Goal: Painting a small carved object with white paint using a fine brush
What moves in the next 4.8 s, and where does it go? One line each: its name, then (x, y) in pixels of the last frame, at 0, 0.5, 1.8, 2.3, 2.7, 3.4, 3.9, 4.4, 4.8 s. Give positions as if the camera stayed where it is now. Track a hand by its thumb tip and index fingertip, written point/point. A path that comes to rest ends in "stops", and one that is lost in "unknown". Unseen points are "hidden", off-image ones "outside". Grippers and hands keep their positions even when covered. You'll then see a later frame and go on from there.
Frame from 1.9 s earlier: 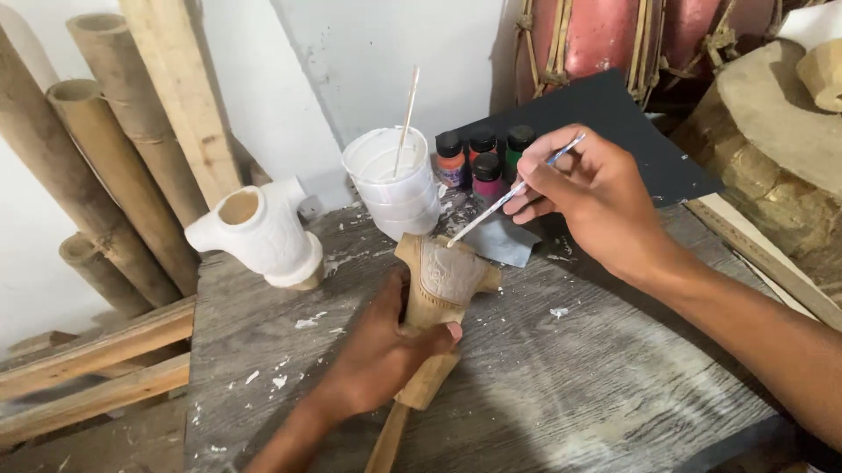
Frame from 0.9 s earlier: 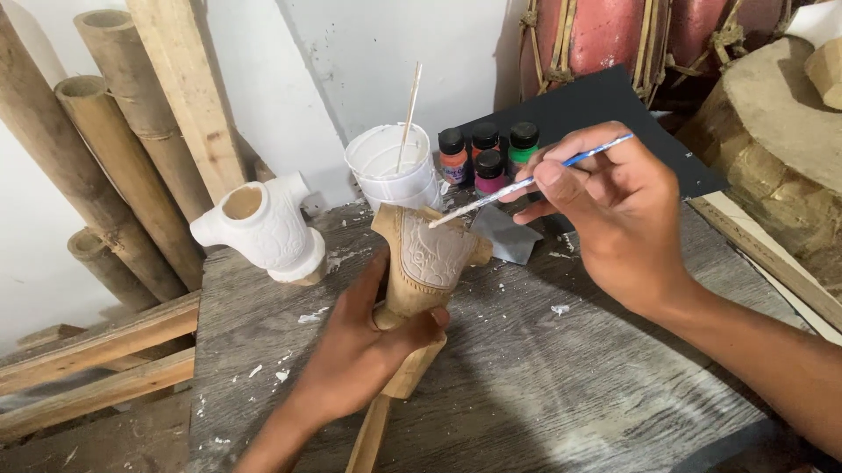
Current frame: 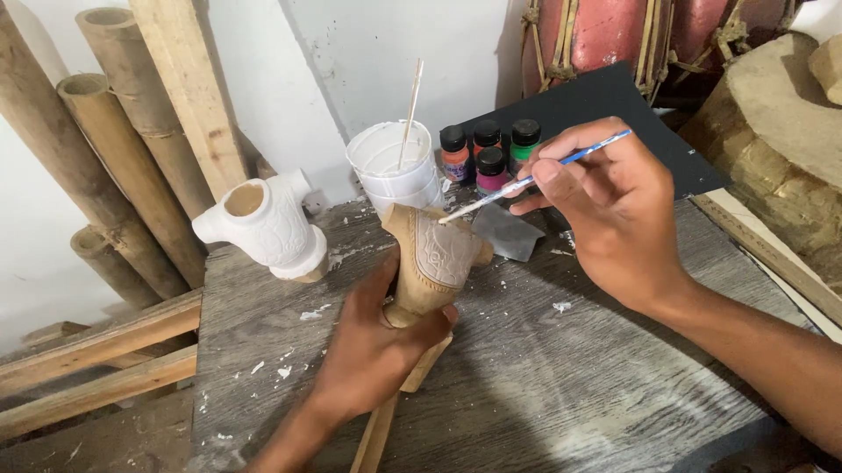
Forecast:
carved wooden puppet torso on a stick: (429, 269) (432, 270) (449, 270) (424, 273) (412, 275) stops
fine blue-handled paintbrush: (534, 177) (533, 180) (557, 165) (561, 179) (529, 200) (517, 209) (527, 202) stops
left hand: (451, 309)/(441, 283) (453, 313)/(443, 285) (462, 330)/(455, 288) (415, 330)/(414, 306) (406, 336)/(393, 252) (407, 322)/(393, 249) stops
right hand: (541, 170)/(546, 162) (539, 179)/(547, 166) (567, 159)/(575, 150) (569, 175)/(574, 163) (534, 202)/(533, 186) (520, 209)/(520, 196) (526, 197)/(536, 186) (533, 190)/(543, 180) (529, 191)/(538, 181)

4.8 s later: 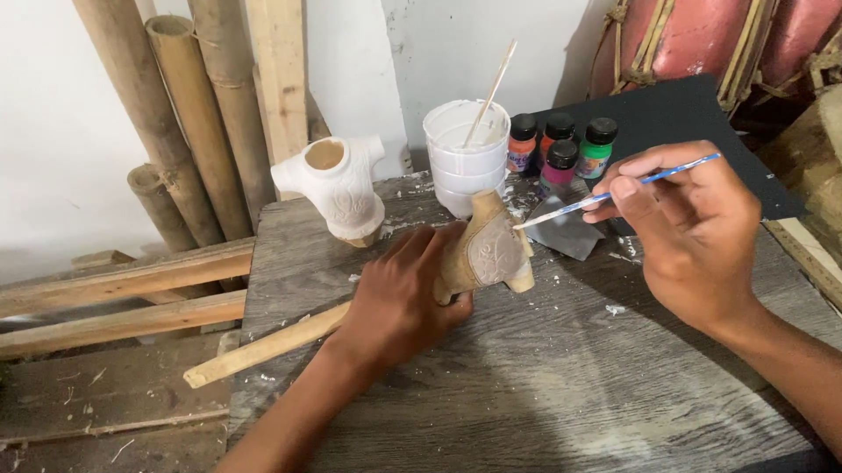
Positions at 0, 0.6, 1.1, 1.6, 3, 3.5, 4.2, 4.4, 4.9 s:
right hand: (621, 182)/(630, 174) (614, 183)/(623, 179) (616, 186)/(622, 179) (617, 182)/(621, 176) (606, 188)/(610, 182) stops

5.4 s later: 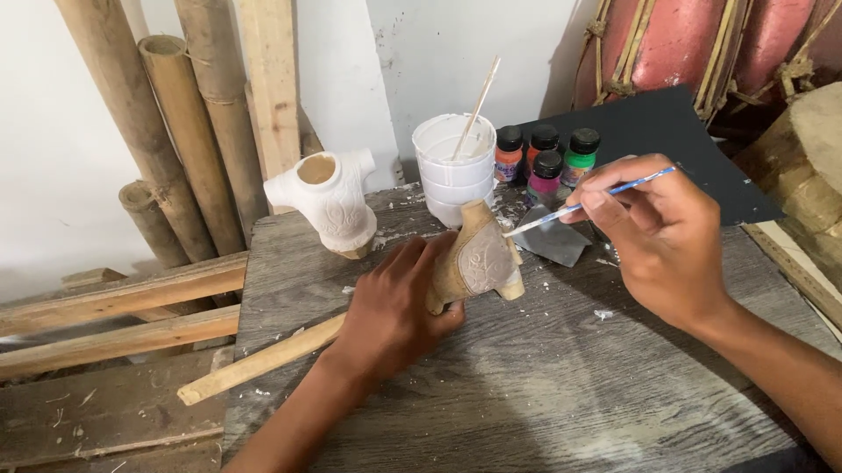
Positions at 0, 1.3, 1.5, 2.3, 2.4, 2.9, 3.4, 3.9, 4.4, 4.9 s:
right hand: (589, 198)/(593, 191) (593, 205)/(595, 199) (592, 208)/(594, 201) (593, 204)/(593, 199) (593, 205)/(592, 198) (594, 207)/(595, 198) (593, 205)/(597, 199) (596, 201)/(599, 197) (593, 211)/(593, 204) (592, 212)/(591, 208)

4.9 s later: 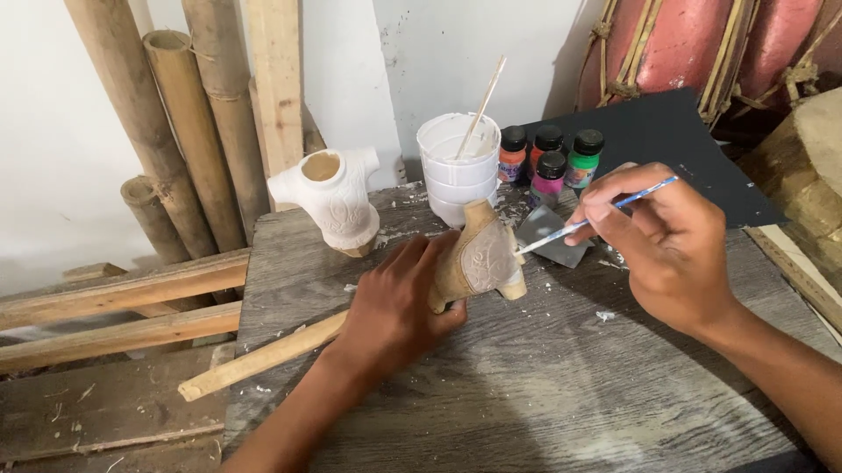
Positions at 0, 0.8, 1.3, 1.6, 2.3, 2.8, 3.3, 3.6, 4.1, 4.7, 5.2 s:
fine blue-handled paintbrush: (595, 215) (596, 219) (590, 227) (589, 227) (590, 226) (588, 233) stops
right hand: (596, 212)/(595, 208) (595, 215)/(595, 212) (588, 221)/(586, 222) (588, 223)/(586, 221) (588, 222)/(587, 217) (587, 223)/(582, 223) (586, 220)/(585, 215) (583, 222)/(581, 215) (585, 221)/(581, 218) (582, 232)/(578, 232) (587, 224)/(583, 228)

